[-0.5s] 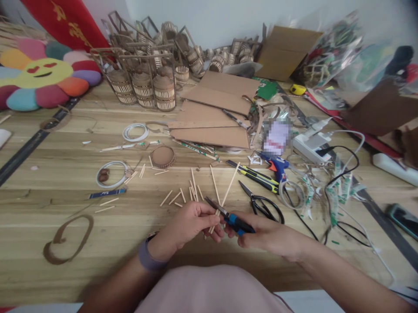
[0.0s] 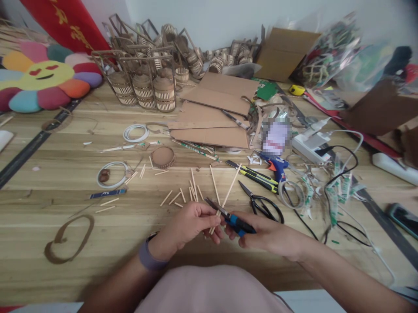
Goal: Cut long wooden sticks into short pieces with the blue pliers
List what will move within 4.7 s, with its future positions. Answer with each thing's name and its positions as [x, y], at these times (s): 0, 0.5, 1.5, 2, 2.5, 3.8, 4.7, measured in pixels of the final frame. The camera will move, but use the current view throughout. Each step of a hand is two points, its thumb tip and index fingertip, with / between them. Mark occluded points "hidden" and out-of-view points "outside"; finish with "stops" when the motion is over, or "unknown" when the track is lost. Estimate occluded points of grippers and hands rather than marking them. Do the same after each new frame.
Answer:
blue-handled pliers: [231, 220] [230, 220] [230, 219] [230, 219] [241, 204] [221, 202] [211, 209]
long wooden stick: [227, 197] [226, 198] [226, 196] [226, 198] [226, 182] [225, 191] [215, 186]
short wooden stick piece: [213, 222] [213, 223] [212, 221] [212, 221] [210, 206] [209, 210] hidden
left hand: [227, 219]/[224, 230] [225, 218]/[222, 231] [224, 214]/[223, 225] [224, 215]/[223, 226] [213, 205]/[211, 216] [219, 203]/[218, 209] [216, 210]/[216, 210]
right hand: [243, 245]/[226, 233] [237, 241]/[230, 238] [241, 243]/[227, 233] [237, 237]/[229, 231] [234, 208]/[231, 202] [216, 210]/[212, 197] [207, 219]/[202, 197]

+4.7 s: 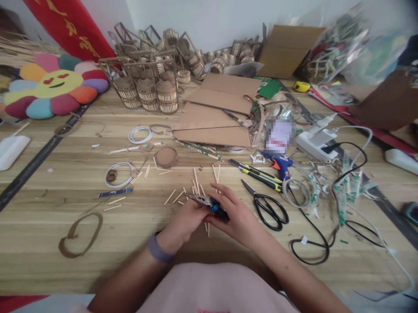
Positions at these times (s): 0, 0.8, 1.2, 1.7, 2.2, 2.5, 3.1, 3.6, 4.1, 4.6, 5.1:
blue-handled pliers: [214, 207] [247, 221] [235, 217] [234, 216] [234, 216] [234, 217] [234, 217] [233, 216] [244, 207] [229, 194] [222, 194]
long wooden stick: [217, 184] [220, 194] [224, 202] [225, 201] [226, 201] [226, 202] [224, 202] [224, 202] [217, 177] [230, 195] [220, 203]
short wooden stick piece: hidden [212, 212] [215, 218] [215, 217] [216, 217] [216, 218] [215, 217] [214, 218] [206, 196] [207, 197] [209, 198]
left hand: [218, 208]/[218, 208] [224, 207]/[222, 214] [229, 213]/[228, 223] [230, 213]/[230, 224] [228, 212]/[229, 224] [228, 214]/[228, 225] [228, 210]/[226, 222] [228, 212]/[225, 224] [213, 196]/[214, 208] [216, 207]/[213, 218] [210, 206]/[209, 214]
right hand: [210, 217]/[205, 195] [248, 235]/[243, 234] [240, 233]/[231, 230] [240, 233]/[230, 229] [241, 235]/[229, 230] [236, 230]/[228, 230] [238, 235]/[229, 229] [239, 233]/[232, 230] [239, 216]/[235, 214] [225, 200]/[226, 195] [223, 199]/[224, 194]

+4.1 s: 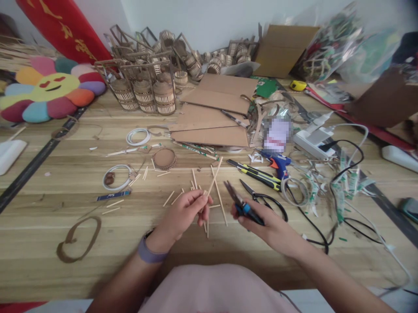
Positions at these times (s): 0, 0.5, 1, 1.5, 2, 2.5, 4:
blue-handled pliers: [242, 207] [227, 194] [220, 194] [237, 195] [220, 201] [225, 197] [235, 216]
long wooden stick: [214, 177] [228, 195] [218, 203] [230, 201] [214, 210] [212, 201] [219, 203]
short wooden stick piece: [204, 197] [205, 198] [207, 199] [208, 200] [210, 210] [207, 206] [212, 212]
left hand: [211, 196]/[212, 208] [214, 207]/[211, 218] [209, 206]/[208, 214] [215, 198]/[212, 212] [222, 206]/[217, 216] [218, 202]/[216, 211] [224, 209]/[222, 219]
right hand: [237, 216]/[233, 213] [223, 200]/[224, 195] [222, 199]/[222, 194] [228, 204]/[230, 204] [221, 208]/[211, 194] [214, 209]/[214, 188] [230, 224]/[226, 227]

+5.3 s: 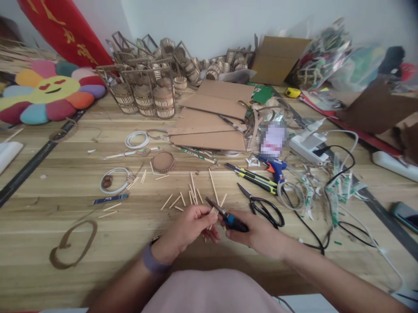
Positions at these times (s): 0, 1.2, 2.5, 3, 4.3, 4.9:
blue-handled pliers: hidden [230, 220] [223, 204] [225, 201] [228, 192] [218, 191]
long wooden stick: [220, 207] [220, 208] [215, 210] [213, 208] [205, 207] hidden
short wooden stick piece: [210, 217] [211, 215] hidden [208, 209] [202, 204] [207, 203]
left hand: [222, 213]/[222, 225] [222, 212]/[220, 225] [212, 215]/[210, 227] [212, 211]/[209, 224] [213, 200]/[211, 211] [207, 206]/[208, 213]

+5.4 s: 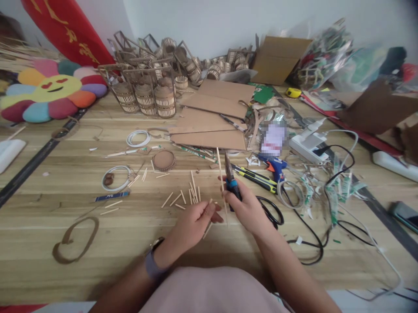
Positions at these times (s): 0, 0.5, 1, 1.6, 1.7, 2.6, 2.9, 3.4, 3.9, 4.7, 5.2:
blue-handled pliers: [232, 183] [227, 186] [219, 196] [218, 197] [214, 197] [217, 198] [218, 197] [221, 199] [226, 201] [230, 218] [228, 217]
long wooden stick: [222, 185] [215, 185] [187, 175] [190, 173] [185, 171] [186, 173] [188, 176] [191, 178] [196, 177] [220, 196] [220, 197]
short wooden stick piece: [210, 204] [203, 202] [197, 199] hidden hidden [201, 200] [200, 200] [202, 203] [202, 205] [212, 223] [212, 223]
left hand: [217, 202]/[221, 214] [225, 211]/[220, 230] [201, 189]/[207, 195] [205, 193]/[209, 200] [205, 193]/[208, 201] [204, 192]/[205, 193] [202, 189]/[201, 191] [204, 192]/[204, 195] [207, 196]/[209, 201] [224, 216]/[224, 229] [223, 217]/[223, 230]
right hand: [225, 190]/[220, 180] [218, 191]/[217, 180] [203, 206]/[211, 184] [205, 205]/[210, 186] [205, 205]/[208, 187] [203, 204]/[207, 191] [204, 207]/[209, 190] [205, 208]/[213, 188] [215, 211]/[214, 195] [242, 237]/[221, 229] [239, 237]/[221, 231]

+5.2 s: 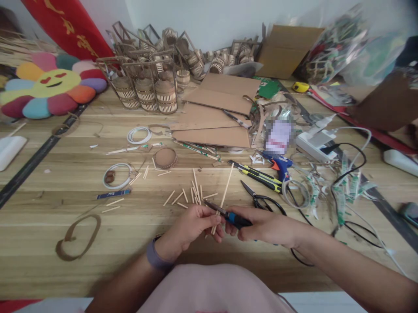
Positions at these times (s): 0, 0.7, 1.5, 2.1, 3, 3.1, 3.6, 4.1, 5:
blue-handled pliers: [231, 217] [231, 219] [231, 218] [241, 203] [229, 194] [240, 193] [222, 205] [224, 201] [222, 206]
long wooden stick: [223, 197] [225, 198] [225, 198] [211, 171] [232, 191] [233, 199] [226, 193] [217, 194] [207, 183]
short wooden stick piece: [214, 223] [214, 224] [213, 221] [204, 199] [213, 209] [213, 207] [211, 217] [211, 212] hidden
left hand: [226, 217]/[225, 230] [226, 217]/[224, 228] [224, 214]/[223, 226] [211, 196]/[212, 207] [216, 207]/[212, 221] [218, 206]/[215, 220] [222, 205]/[220, 218] [220, 206]/[219, 216] [217, 199]/[217, 205]
right hand: [242, 238]/[224, 231] [233, 231]/[226, 231] [237, 232]/[227, 228] [235, 209]/[230, 203] [222, 201]/[221, 193] [226, 202]/[226, 194] [221, 212]/[209, 189] [220, 207]/[211, 186] [212, 217]/[214, 192]

